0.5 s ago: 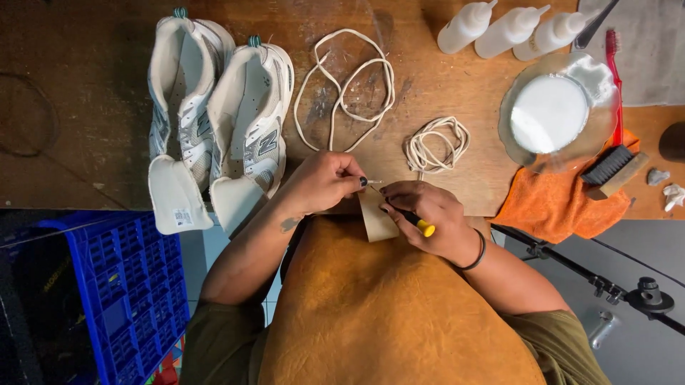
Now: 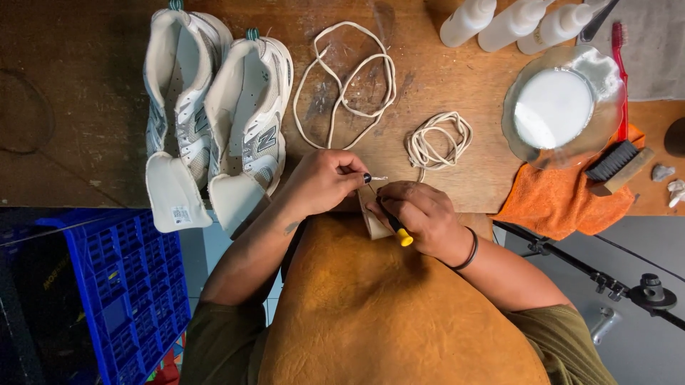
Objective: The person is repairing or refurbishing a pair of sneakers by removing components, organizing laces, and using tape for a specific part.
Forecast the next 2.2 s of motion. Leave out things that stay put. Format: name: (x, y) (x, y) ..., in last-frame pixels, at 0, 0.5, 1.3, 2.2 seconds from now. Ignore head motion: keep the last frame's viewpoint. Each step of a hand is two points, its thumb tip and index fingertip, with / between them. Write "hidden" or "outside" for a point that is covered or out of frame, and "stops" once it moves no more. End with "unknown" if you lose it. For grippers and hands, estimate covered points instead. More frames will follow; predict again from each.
yellow-handled craft tool: (396, 226) (385, 220) (386, 220) (416, 219)
right hand: (375, 201)/(385, 207) (371, 215)/(376, 202) (372, 205)/(381, 201) (392, 195)/(401, 204)

